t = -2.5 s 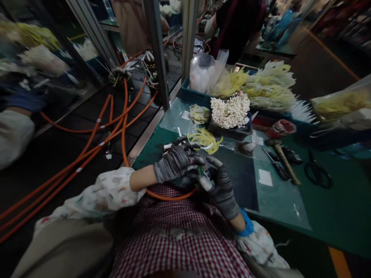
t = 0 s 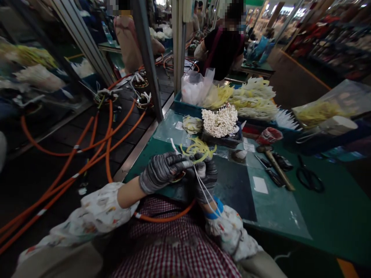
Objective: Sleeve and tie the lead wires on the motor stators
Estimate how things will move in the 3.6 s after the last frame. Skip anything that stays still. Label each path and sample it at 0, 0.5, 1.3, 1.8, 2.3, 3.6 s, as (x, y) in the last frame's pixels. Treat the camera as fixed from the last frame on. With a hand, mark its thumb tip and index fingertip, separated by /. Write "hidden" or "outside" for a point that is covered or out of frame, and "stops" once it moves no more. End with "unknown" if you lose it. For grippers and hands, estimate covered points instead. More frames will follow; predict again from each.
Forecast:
motor stator with orange cable: (175, 170) (175, 170) (172, 174) (171, 179) (173, 177) (191, 177)
curved green circuit board: (194, 162) (191, 161) (164, 188) hidden hidden (182, 187)
left hand: (182, 167)/(190, 165) (171, 151)/(165, 136) (172, 173)/(169, 163) unknown
right hand: (200, 160)/(194, 156) (189, 161)/(187, 156) (166, 190)/(164, 186) (167, 191)/(163, 187) (180, 191)/(172, 186) (193, 184)/(198, 159)

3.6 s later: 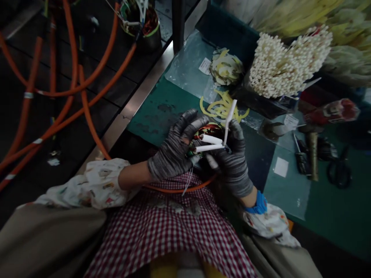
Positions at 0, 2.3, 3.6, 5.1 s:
motor stator with orange cable: (210, 144) (193, 125) (191, 127) (189, 124)
curved green circuit board: (196, 153) (196, 137) hidden (194, 137)
left hand: (200, 154)/(211, 119) (183, 134)/(194, 134) (197, 141)/(199, 135) (182, 133)/(191, 135)
right hand: (207, 151)/(228, 124) (249, 140)/(247, 143) (207, 114)/(199, 124) (211, 111)/(217, 97)

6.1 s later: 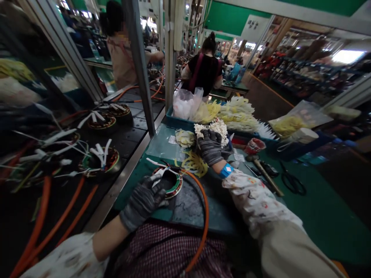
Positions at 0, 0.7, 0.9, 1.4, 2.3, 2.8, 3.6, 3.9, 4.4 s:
white tie cord: hidden (189, 145) (193, 146) (189, 163) (178, 208) (171, 199) stops

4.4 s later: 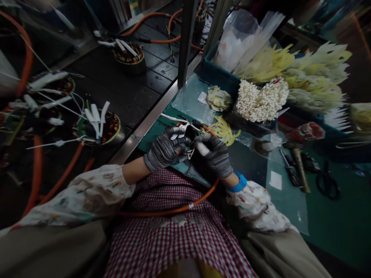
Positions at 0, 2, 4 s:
motor stator with orange cable: (187, 141) (189, 136) (208, 152)
curved green circuit board: hidden (197, 143) (207, 159)
white tie cord: (190, 154) (172, 149) (208, 176)
small glue bottle: (267, 146) hidden (227, 162)
left hand: (184, 153)/(183, 152) (197, 131)/(191, 126) (225, 140)/(216, 135)

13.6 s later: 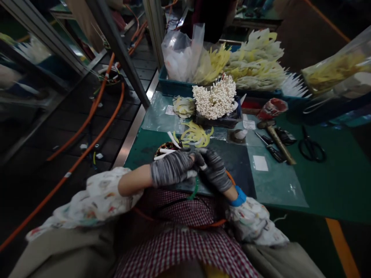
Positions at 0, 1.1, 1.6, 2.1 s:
curved green circuit board: (195, 188) (211, 160) (205, 151) (209, 158)
left hand: (197, 167)/(199, 162) (190, 170)/(197, 156) (192, 168)/(198, 155) (193, 166)/(196, 159)
right hand: (204, 155)/(198, 151) (211, 158)/(210, 159) unknown

